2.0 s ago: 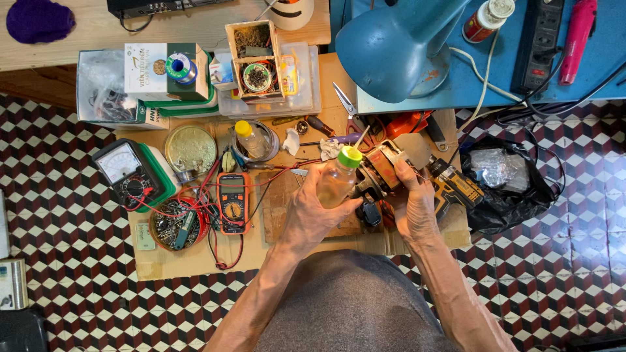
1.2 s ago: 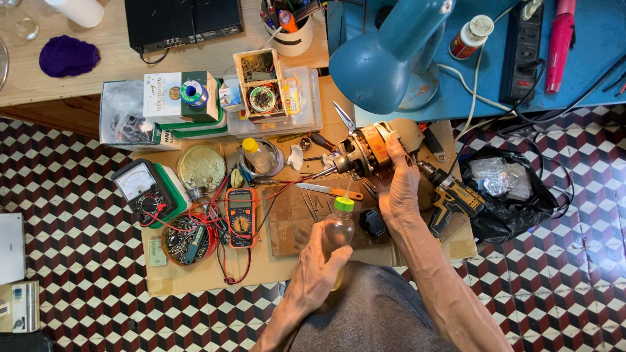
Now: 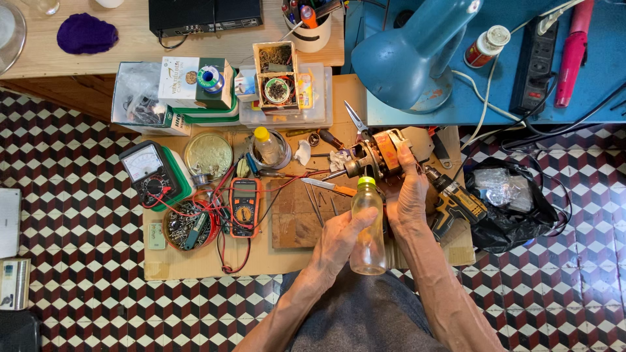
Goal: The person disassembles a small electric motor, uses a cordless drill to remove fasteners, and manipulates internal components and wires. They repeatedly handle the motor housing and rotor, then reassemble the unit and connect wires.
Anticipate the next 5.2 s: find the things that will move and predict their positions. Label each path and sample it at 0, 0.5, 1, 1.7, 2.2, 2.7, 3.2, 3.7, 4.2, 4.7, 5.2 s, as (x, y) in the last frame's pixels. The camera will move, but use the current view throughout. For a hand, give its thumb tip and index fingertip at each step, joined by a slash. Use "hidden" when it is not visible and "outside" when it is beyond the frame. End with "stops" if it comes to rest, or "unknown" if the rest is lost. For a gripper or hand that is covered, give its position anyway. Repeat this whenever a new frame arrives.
clear oil bottle with green cap: (368, 226) (374, 227) (362, 235) (317, 145) (346, 121) (353, 125) stops
small electric motor: (383, 154) (385, 154) (395, 156) (420, 176) (421, 170) (387, 166) (375, 162) (375, 165) (371, 166) (366, 165) (360, 176)
left hand: (367, 212)/(374, 224) (368, 210)/(384, 219) (372, 242)/(365, 230) (329, 146)/(317, 129) (353, 126)/(343, 108) (377, 206)/(358, 141) (374, 195)/(355, 146) (374, 201)/(352, 147) (373, 198)/(352, 147) (373, 195)/(349, 150) (363, 209)/(339, 160)
right hand: (405, 150)/(396, 147) (404, 149)/(394, 145) (417, 152)/(407, 144) (446, 170)/(436, 163) (446, 167)/(437, 163) (409, 164)/(398, 158) (394, 157)/(383, 150) (397, 159)/(382, 150) (392, 159)/(380, 152) (384, 158)/(380, 154) (378, 171)/(371, 165)

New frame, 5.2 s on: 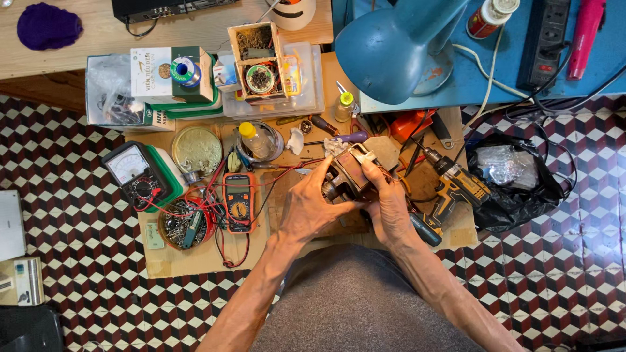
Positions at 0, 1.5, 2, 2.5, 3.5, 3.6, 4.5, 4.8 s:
small electric motor: (353, 171) (291, 237) (210, 233) (242, 238) (265, 234) (265, 234) (276, 232) (266, 222)
left hand: (357, 206)/(329, 154) (286, 249)/(270, 225) (219, 244)/(185, 222) (232, 243)/(221, 225) (280, 241)/(247, 217) (279, 241)/(246, 217) (278, 242)/(256, 210) (262, 229)/(251, 206)
right hand: (371, 168)/(364, 157) (285, 255)/(314, 229) (329, 231)/(334, 221) (317, 189)/(317, 179) (278, 221)/(285, 217) (278, 222)/(284, 218) (308, 216)/(313, 200) (444, 210)/(453, 190)

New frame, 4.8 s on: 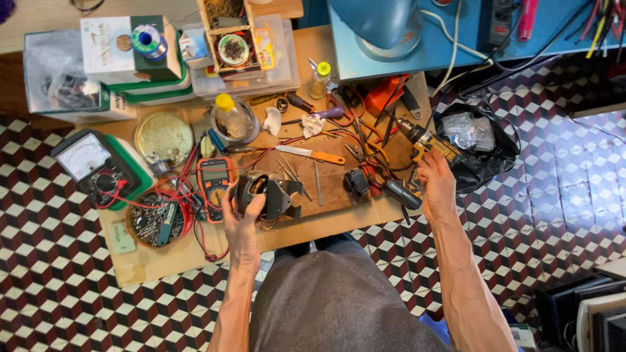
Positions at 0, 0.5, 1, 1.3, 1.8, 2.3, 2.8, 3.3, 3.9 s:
small electric motor: (259, 196) (267, 197) (272, 187) (274, 186) (264, 194) stops
yellow and black cordless drill: (432, 148) (426, 156) (485, 200) (425, 244) (393, 257) (393, 260) (392, 261) (395, 268) (386, 260)
left hand: (258, 200)/(239, 183) (253, 193)/(266, 183) (288, 188)/(250, 163) (287, 191)/(253, 166) (272, 197)/(246, 170) stops
right hand: (426, 169)/(431, 150) (405, 167)/(411, 167) (453, 212)/(464, 195) (391, 255)/(389, 242) (361, 273)/(358, 259) (357, 278)/(357, 262) (357, 280)/(356, 263) (362, 282)/(362, 270) (354, 278)/(355, 263)

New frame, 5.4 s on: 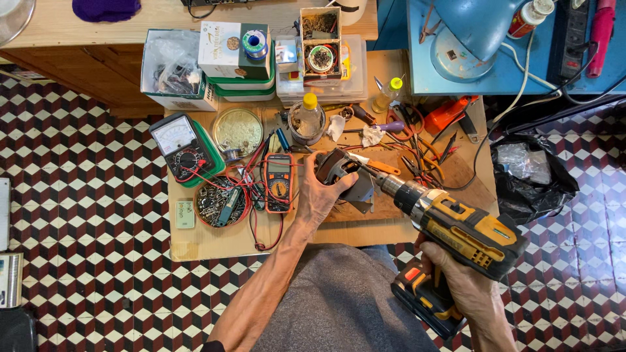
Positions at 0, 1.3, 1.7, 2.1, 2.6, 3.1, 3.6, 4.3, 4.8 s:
small electric motor: (341, 174) (343, 176) (344, 174) (341, 174) (346, 167) (346, 168) (339, 187) (333, 195) (362, 204)
yellow and black cordless drill: (462, 232) (457, 236) (450, 238) (448, 237) (446, 221) (433, 207) (436, 186) (367, 172) (364, 160)
left hand: (354, 179)/(325, 153) (355, 182)/(331, 153) (354, 181)/(328, 150) (354, 181)/(331, 152) (358, 173)/(334, 149) (354, 170)/(328, 151) (352, 199)/(326, 162) (345, 214)/(326, 168) (368, 231)/(363, 181)
right hand: (424, 245)/(424, 237) (418, 250)/(421, 242) (415, 253)/(418, 242) (414, 255)/(416, 239) (412, 239)/(414, 226) (406, 227)/(409, 210) (411, 201)/(410, 189) (363, 197)/(365, 198) (350, 160)/(351, 170)

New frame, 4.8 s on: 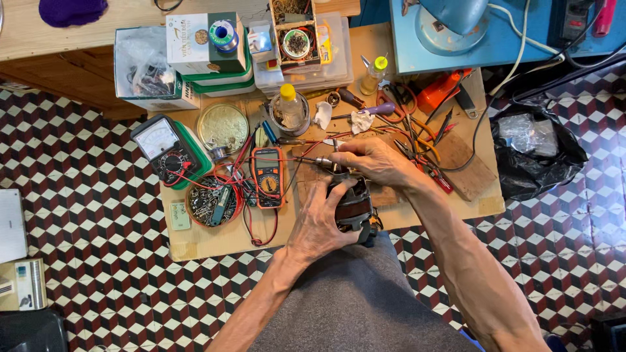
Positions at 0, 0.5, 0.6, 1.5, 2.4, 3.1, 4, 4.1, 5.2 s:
small electric motor: (351, 203) (357, 209) (357, 208) (378, 182) (358, 140) (346, 144) (340, 150) stops
left hand: (360, 230)/(350, 180) (362, 238)/(363, 187) (362, 237)/(363, 189) (366, 232)/(351, 197) (323, 130)/(358, 125) (330, 129)/(336, 131) (327, 135)/(327, 136) (326, 136)/(327, 136) (320, 138)/(328, 143)
right hand: (336, 157)/(340, 165) (347, 158)/(348, 162) (345, 159)/(347, 162) (475, 151)/(445, 165) (418, 162)/(403, 159) (406, 166)/(402, 191) (398, 163)/(394, 184) (396, 165)/(392, 184) (391, 172)/(381, 191)

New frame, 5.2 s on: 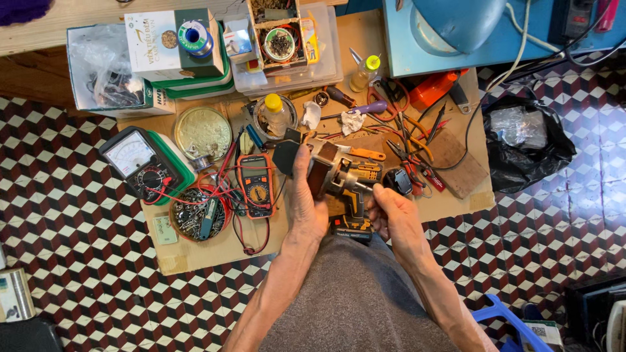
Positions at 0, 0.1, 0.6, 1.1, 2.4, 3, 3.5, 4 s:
small electric motor: (322, 168) (315, 166) (304, 184) (281, 224) (297, 211) (312, 198) (348, 203) (329, 195)
long thin metal screw: hidden hidden hidden hidden hidden (374, 168) (402, 155) (397, 153)
left hand: (302, 157)/(311, 153) (293, 155)/(304, 152) (274, 169)/(289, 161) (250, 212)/(257, 200) (267, 203)/(275, 190) (312, 189)/(284, 173) (374, 200)/(294, 191) (349, 193)/(252, 179)
right hand: (381, 188)/(370, 208) (378, 191)/(362, 207) (417, 132)/(417, 129) (414, 131)/(413, 129) (359, 165)/(359, 160) (387, 171)/(378, 165) (421, 160)/(417, 151) (418, 156)/(408, 149)

